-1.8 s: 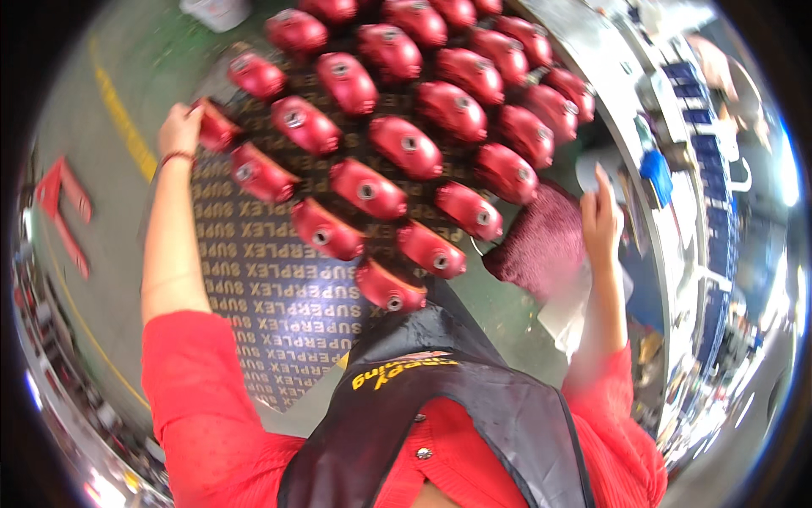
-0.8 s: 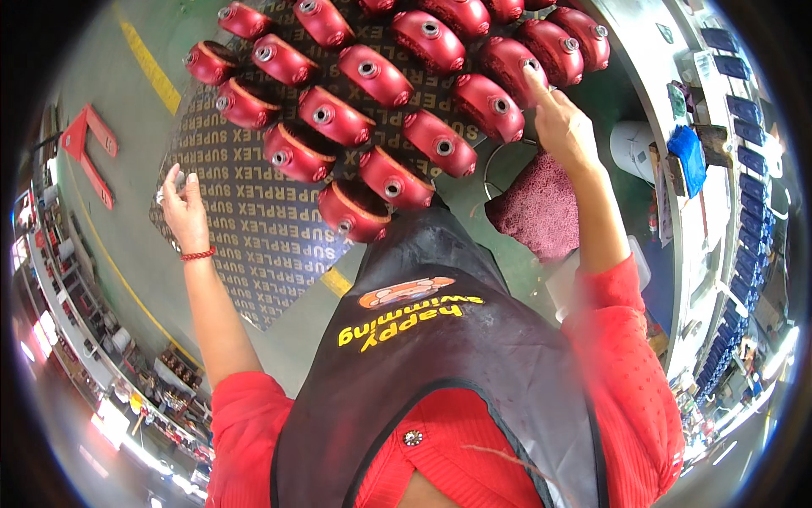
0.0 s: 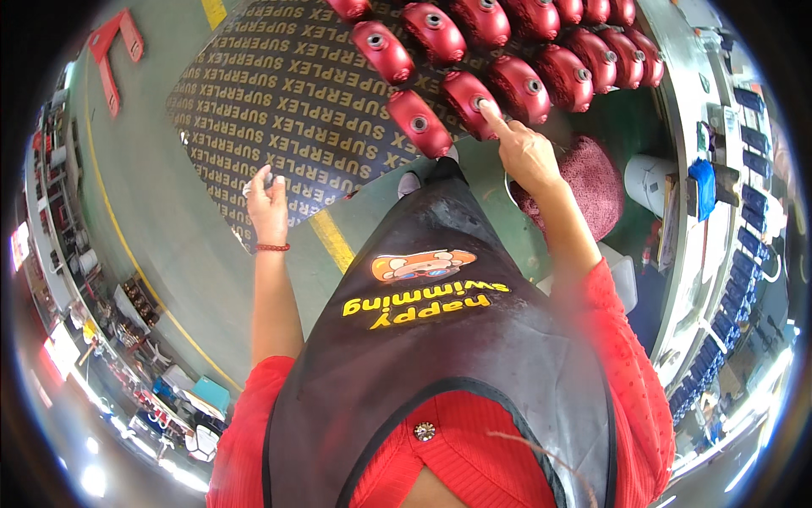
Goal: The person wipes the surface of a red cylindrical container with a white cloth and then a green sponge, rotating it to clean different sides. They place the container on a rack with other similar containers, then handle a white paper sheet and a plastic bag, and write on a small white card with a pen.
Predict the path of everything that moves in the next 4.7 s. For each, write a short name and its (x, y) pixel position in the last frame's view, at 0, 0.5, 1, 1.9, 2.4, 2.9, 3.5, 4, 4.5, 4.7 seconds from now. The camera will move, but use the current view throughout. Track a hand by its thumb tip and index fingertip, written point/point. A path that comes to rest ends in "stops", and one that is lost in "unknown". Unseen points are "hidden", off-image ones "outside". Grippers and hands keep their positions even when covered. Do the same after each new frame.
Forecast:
stool with fuzzy maroon cushion: (586, 188) (586, 188) (586, 188) (575, 194) (581, 197) (577, 256) (664, 275) hidden hidden hidden
small white cloth: (255, 187) (289, 174) (356, 25) (414, 195) (541, 150) (575, 215) (651, 161) (674, 83) (709, 55) (715, 59)
left hand: (280, 180)/(269, 168) (314, 177)/(309, 163) (387, 43)/(382, 28) (429, 217)/(432, 193) (562, 172)/(549, 139) (575, 239)/(584, 218) (652, 192)/(644, 186) (686, 110)/(677, 109) (720, 83)/(712, 78) (725, 85)/(718, 82)
right hand: (508, 142)/(485, 103) (431, 144)/(420, 111) (419, 133)/(425, 124) (554, 236)/(566, 253) (588, 221)/(585, 218) (568, 291)/(561, 289) (712, 238)/(713, 232) unknown

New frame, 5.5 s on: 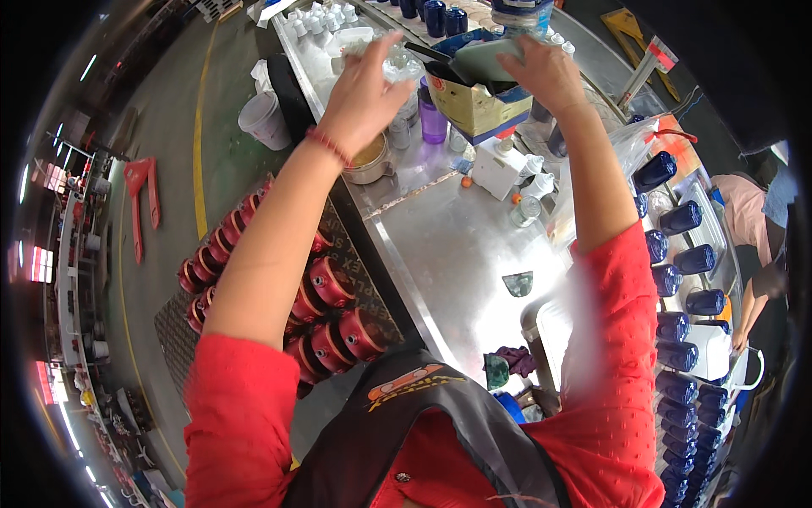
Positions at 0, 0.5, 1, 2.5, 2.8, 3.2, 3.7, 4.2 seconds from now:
small white cloth: (398, 63) (432, 43) (408, 60) hidden (384, 190) (411, 52) (430, 47) hidden
black smartphone: (431, 55) (464, 55) (500, 36) (423, 239) (428, 204) stops
mint green glasses case: (485, 61) (505, 46) (531, 27) (441, 209) (447, 207) stops
left hand: (411, 82)/(398, 46) (450, 61)/(437, 27) (424, 54)/(422, 46) (415, 245)/(413, 230) (407, 200)/(405, 196) (429, 82)/(431, 71) (425, 76)/(426, 80) (436, 82)/(439, 87)
right hand: (499, 57)/(517, 48) (454, 75)/(487, 46) (517, 36)/(531, 17) (444, 247)/(437, 222) (449, 241)/(446, 218) (464, 167)/(462, 139) (457, 119)/(450, 94) (470, 127)/(462, 101)

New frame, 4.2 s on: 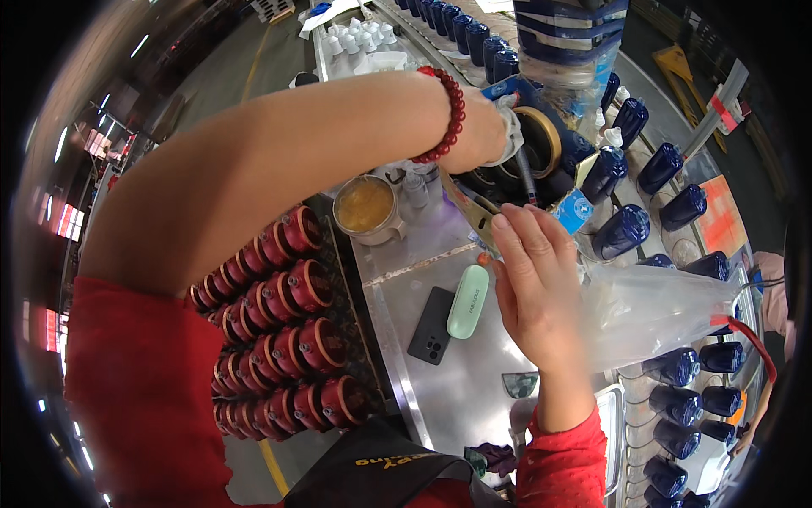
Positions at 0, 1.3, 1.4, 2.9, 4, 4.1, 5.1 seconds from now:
pen with yellowish grip: (525, 171) (466, 154) (461, 182) (609, 328) (525, 229) (523, 227) (539, 178)
clear plastic bag of paper slips: (647, 311) (647, 311) (647, 311) (611, 238) (470, 221) (462, 216) (473, 139)
left hand: (462, 149)/(468, 155) (488, 182)/(496, 169) (482, 224)/(499, 195) (577, 306)/(596, 299) (505, 197)/(517, 202) (495, 188)/(507, 194) (468, 79)/(466, 77)
right hand: (509, 264)/(502, 221) (480, 253)/(505, 184) (460, 276)/(492, 197) (572, 307)/(583, 318) (521, 238)/(504, 212) (506, 229)/(497, 207) (509, 164)/(517, 156)

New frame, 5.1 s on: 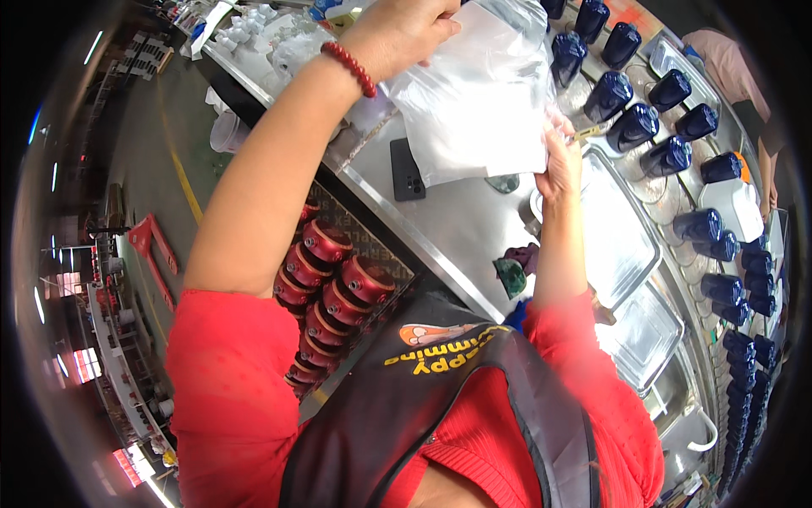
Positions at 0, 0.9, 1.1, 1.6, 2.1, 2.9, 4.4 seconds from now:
small white cloth: hidden (291, 25) outside hidden hidden hidden hidden
pen with yellowish grip: (585, 132) (515, 94) (498, 84) (454, 61) (431, 32) (408, 11) hidden
clear plastic bag of paper slips: (476, 102) (444, 61) (428, 70) (365, 57) (340, 47) (325, 20) outside
small white paper card: hidden (345, 22) outside (331, 8) (325, 29) (316, 22) outside
left hand: (456, 25)/(446, 23) (315, 36)/(312, 23) outside outside (326, 0)/(333, 1) (304, 9)/(311, 12) outside
right hand: (539, 123)/(541, 106) (477, 88)/(478, 80) (459, 86)/(460, 80) (418, 68)/(420, 61) (396, 40)/(400, 32) (397, 10)/(389, 5) outside

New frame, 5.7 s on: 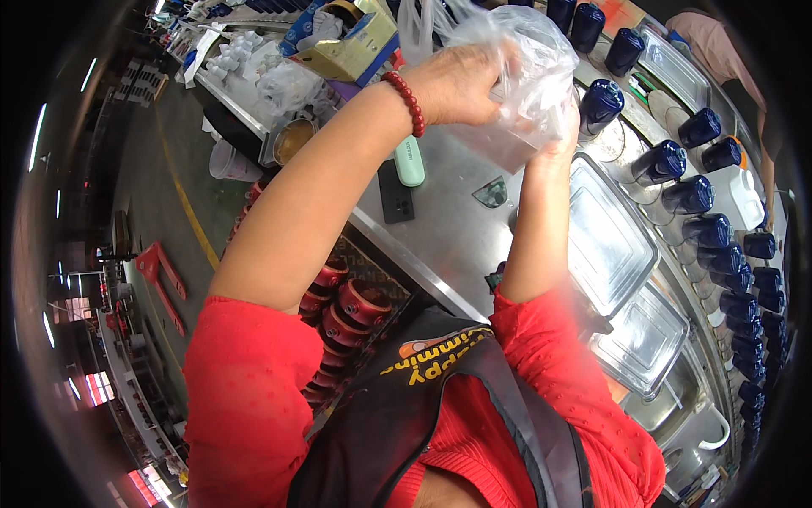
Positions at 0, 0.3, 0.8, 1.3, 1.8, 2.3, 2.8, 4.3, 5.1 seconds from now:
small white cloth: hidden hidden (334, 3) outside hidden hidden hidden hidden (213, 386)
pen with yellowish grip: hidden hidden hidden hidden hidden outside (134, 243) (178, 364) (200, 366)
clear plastic bag of paper slips: (514, 89) (472, 78) (421, 46) (391, 40) (404, 30) outside stops
small white paper card: hidden hidden (378, 29) (330, 22) (240, 15) (177, 30) (132, 281) (201, 365) (202, 367)
left hand: (517, 117)/(509, 67) (446, 51)/(443, 40) (367, 13)/(367, 4) (319, 13)/(316, 7) (214, 12)/(217, 10) (173, 31)/(178, 27) (143, 303)/(149, 301) (208, 371)/(208, 369) (215, 385)/(207, 377)
right hand: (554, 76)/(543, 60) (540, 64)/(528, 49) (491, 62)/(484, 58) (452, 59)/(442, 52) (429, 49)/(441, 56) (251, 26)/(256, 23) (130, 259)/(144, 237) (182, 367)/(183, 365) (206, 370)/(201, 368)

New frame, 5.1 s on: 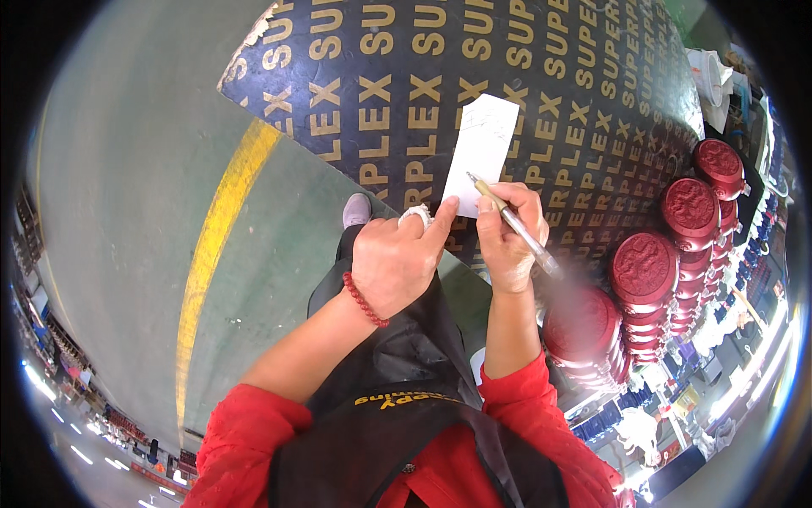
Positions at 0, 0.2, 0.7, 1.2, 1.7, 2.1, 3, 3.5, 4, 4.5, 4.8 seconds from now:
pen with yellowish grip: (513, 221) (509, 218) (514, 219) (516, 227) (519, 228) (521, 227) (589, 431) (605, 379) (603, 390) (586, 396) (578, 395)
small white paper card: (481, 155) (481, 155) (480, 155) (480, 155) (479, 155) (477, 155) (443, 131) (411, 94) (410, 88) (422, 99) (428, 119)
right hand: (481, 200)/(494, 190) (480, 202)/(492, 191) (486, 198)/(498, 191) (483, 201)/(496, 193) (487, 199)/(499, 196) (488, 198)/(503, 195) (613, 420)/(608, 401) (612, 380)/(622, 378) (605, 386)/(616, 385) (587, 385)/(599, 388) (577, 382)/(592, 386)

